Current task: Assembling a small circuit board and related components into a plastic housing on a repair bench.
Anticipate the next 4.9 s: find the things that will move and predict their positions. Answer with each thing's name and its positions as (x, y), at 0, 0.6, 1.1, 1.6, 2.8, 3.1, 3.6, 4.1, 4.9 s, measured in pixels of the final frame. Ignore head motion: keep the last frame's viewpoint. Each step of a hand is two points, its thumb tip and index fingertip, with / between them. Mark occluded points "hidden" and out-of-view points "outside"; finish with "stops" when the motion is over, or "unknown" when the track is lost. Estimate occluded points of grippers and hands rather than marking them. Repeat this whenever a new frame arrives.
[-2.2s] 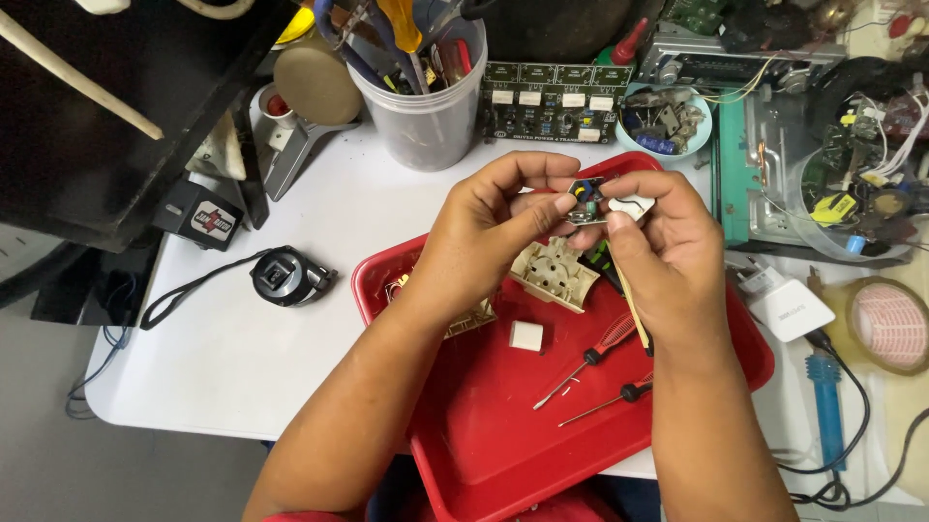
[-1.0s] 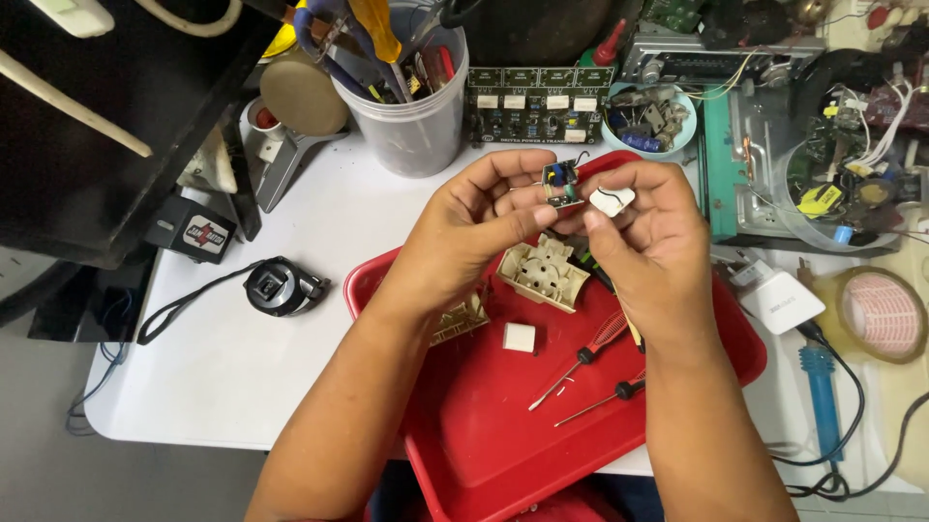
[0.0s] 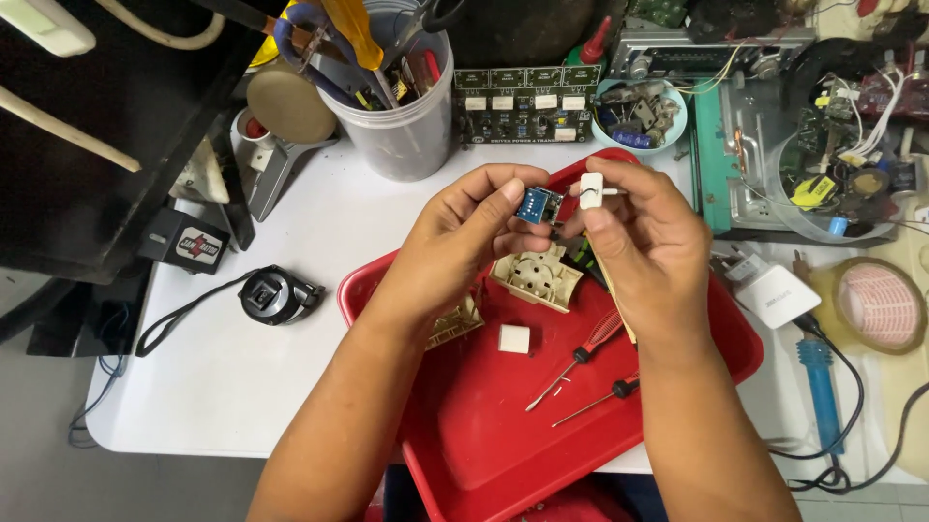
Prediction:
small blue circuit board: (540, 206) (557, 195) (555, 203) (556, 202) (563, 201) (560, 196) (536, 196) (523, 195) (546, 214)
left hand: (518, 190)/(546, 179) (540, 214)/(546, 177) (554, 225)/(547, 190) (557, 224)/(550, 189) (562, 226)/(556, 186) (557, 218)/(548, 184) (513, 182)/(540, 174) (509, 185)/(540, 188) (532, 202)/(549, 221)
right hand: (587, 212)/(592, 166) (626, 205)/(622, 176) (592, 210)/(610, 192) (603, 216)/(593, 199) (605, 207)/(601, 179) (595, 211)/(593, 180) (604, 209)/(589, 195) (581, 220)/(595, 192) (558, 235)/(569, 200)

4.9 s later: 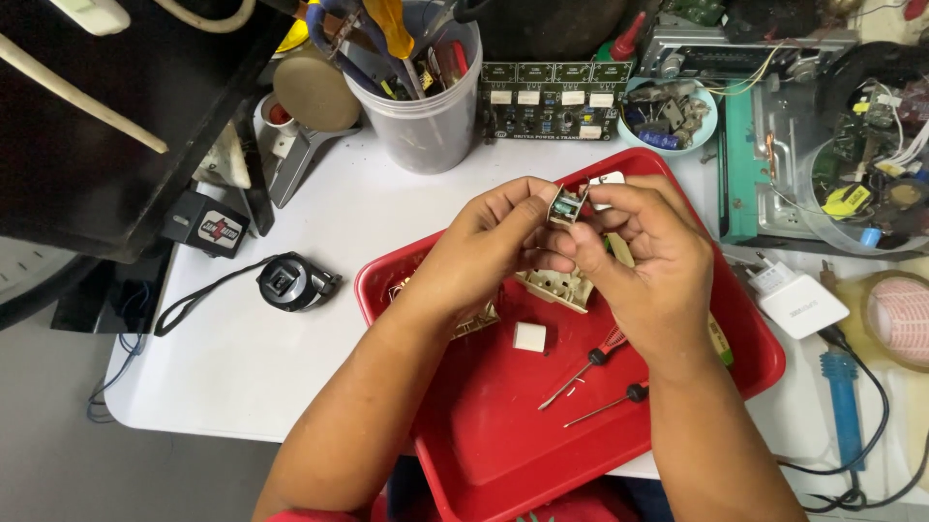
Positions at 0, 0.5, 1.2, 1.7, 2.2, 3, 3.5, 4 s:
small blue circuit board: (566, 206) (580, 204) (583, 201) (572, 183) (571, 189) (568, 182) (572, 187) (573, 189)
white charger plug cap: (607, 186) (609, 182) (613, 187) (621, 193) (622, 202) (619, 189) stops
left hand: (552, 193)/(569, 214) (557, 194)/(576, 194) (558, 197)/(568, 193) (563, 212)/(560, 162) (580, 216)/(550, 190) (570, 213)/(559, 169) (575, 218)/(568, 168) (577, 213)/(576, 171)
right hand: (578, 228)/(591, 193) (592, 224)/(602, 187) (589, 220)/(600, 187) (627, 216)/(655, 182) (629, 210)/(652, 186) (618, 216)/(634, 189) (630, 210)/(635, 188) (627, 208)/(634, 174)

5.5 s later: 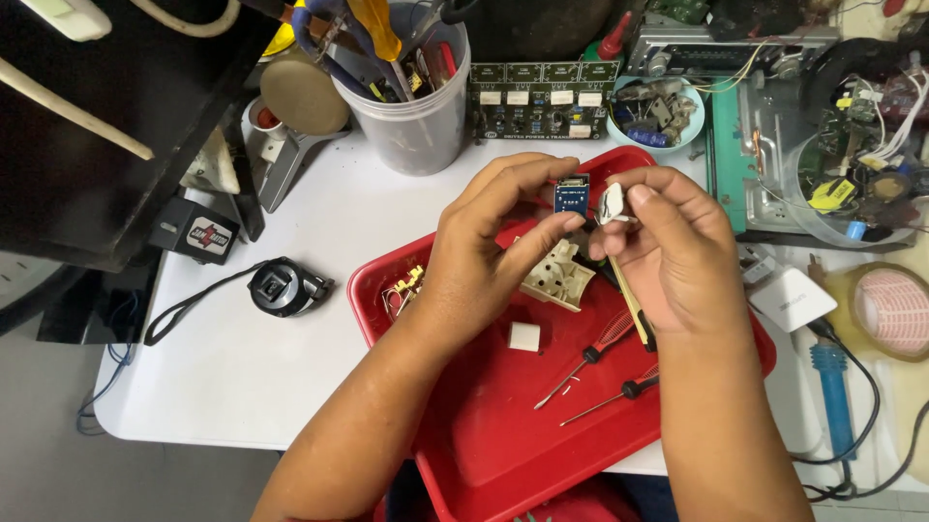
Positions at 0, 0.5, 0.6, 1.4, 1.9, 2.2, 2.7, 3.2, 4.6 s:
small blue circuit board: (572, 196) (587, 211) (588, 213) (588, 221) (592, 223) (594, 227) (590, 220) (586, 210) (566, 199)
left hand: (576, 222)/(572, 167) (588, 232)/(593, 191) (587, 234)/(593, 196) (559, 224)/(585, 214) (576, 231)/(591, 215) (580, 239)/(592, 223) (591, 244)/(600, 194) (585, 229)/(596, 186) (544, 185)/(568, 199)

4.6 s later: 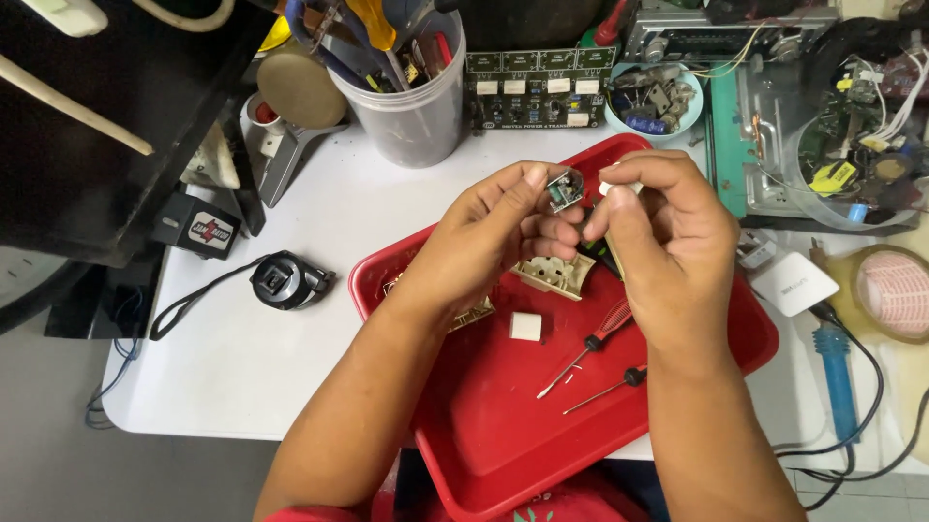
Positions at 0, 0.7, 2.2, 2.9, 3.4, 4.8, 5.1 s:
small blue circuit board: (563, 190) (570, 191) (548, 166) (569, 184) (562, 190) stops
white charger plug cap: (618, 188) hidden (614, 183) (624, 202) (622, 215) (611, 216) (608, 214)
left hand: (540, 176)/(566, 190) (550, 181)/(571, 197) (542, 178)/(542, 162) (546, 184)/(563, 181) (548, 185)/(553, 193) (552, 194)/(562, 179) (551, 191)/(562, 181)
right hand: (614, 188)/(607, 181) (603, 191)/(588, 186) (601, 205)/(611, 165) (610, 210)/(618, 190) (603, 211)/(605, 203) (587, 219)/(597, 198) (583, 222)/(600, 185)

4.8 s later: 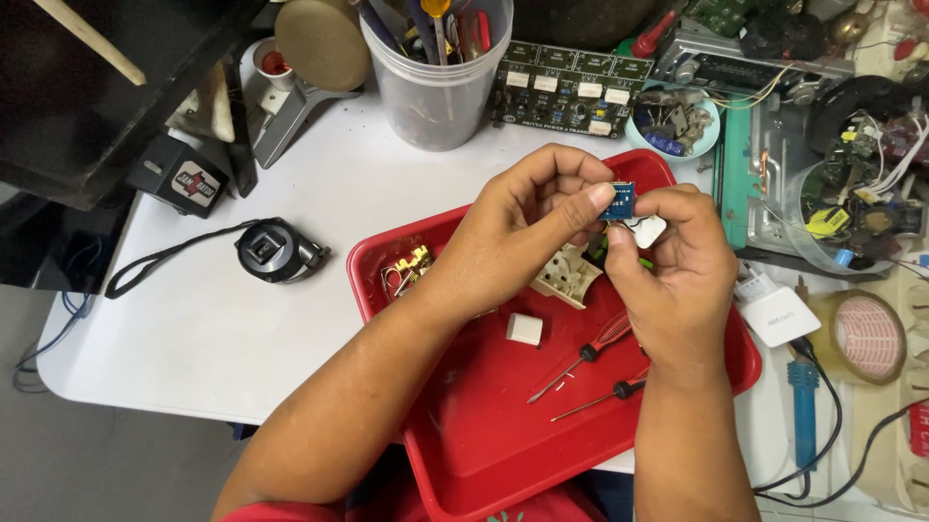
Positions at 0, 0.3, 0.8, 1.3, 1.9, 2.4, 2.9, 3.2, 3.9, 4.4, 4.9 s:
small blue circuit board: (617, 202) (616, 199) (614, 198) (608, 205) (619, 213) (624, 208) (632, 202) (632, 199) (615, 183) (622, 186) (619, 194)
white charger plug cap: (646, 229) (642, 227) (649, 228) (653, 227) (644, 227) (651, 223) (667, 209) (666, 204) (666, 200) (650, 210) (643, 209)
left hand: (606, 198)/(614, 184) (605, 195)/(612, 186) (601, 191)/(600, 195) (600, 181)/(586, 217) (601, 202)/(599, 196) (603, 227)/(619, 186) (623, 232)/(625, 188) (622, 226)/(626, 195) (601, 204)/(622, 146) (605, 205)/(618, 182) (608, 202)/(615, 205)
right hand: (619, 228)/(636, 209) (614, 231)/(641, 197) (624, 224)/(633, 213) (629, 223)/(627, 217) (649, 217)/(643, 209) (654, 212)/(649, 205) (681, 210)/(662, 193) (680, 210)/(667, 183) (680, 212)/(672, 193) (645, 219)/(641, 199) (636, 216)/(633, 196)

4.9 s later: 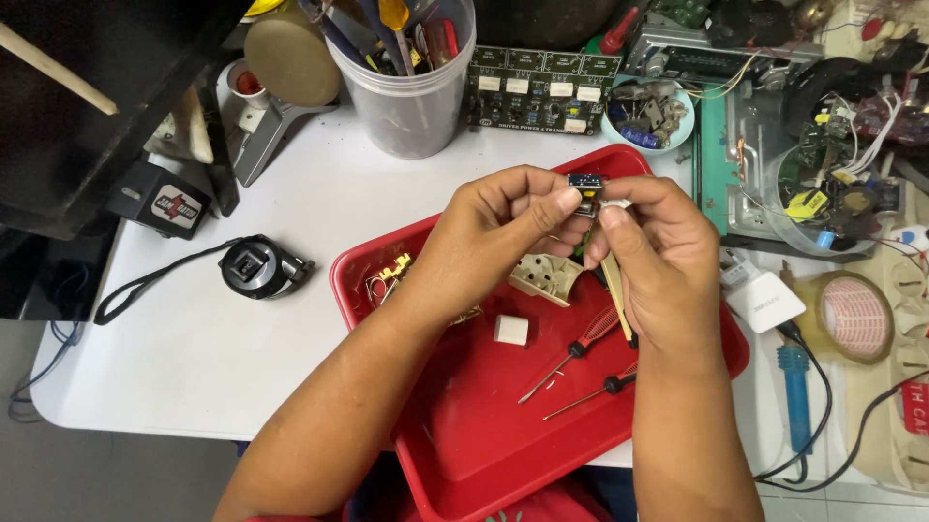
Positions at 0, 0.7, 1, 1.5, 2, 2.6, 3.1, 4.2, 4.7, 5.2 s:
small blue circuit board: (585, 191) (583, 187) (584, 188) (581, 187) (583, 196) (588, 199) (585, 213) (599, 204) (589, 186) (564, 161)
left hand: (574, 200)/(584, 203) (581, 217)/(591, 199) (584, 223)/(590, 193) (585, 220)/(588, 200) (587, 220)/(586, 238) (586, 217)/(582, 231) (571, 197)/(570, 238) (586, 226)/(595, 157) (579, 212)/(586, 172) (536, 168)/(556, 166)
right hand: (607, 212)/(604, 192) (608, 210)/(603, 188) (610, 209)/(607, 187) (612, 206)/(605, 179) (613, 207)/(603, 179) (620, 202)/(619, 176) (614, 206)/(598, 196) (621, 202)/(618, 195) (645, 196)/(612, 184) (632, 209)/(623, 172)

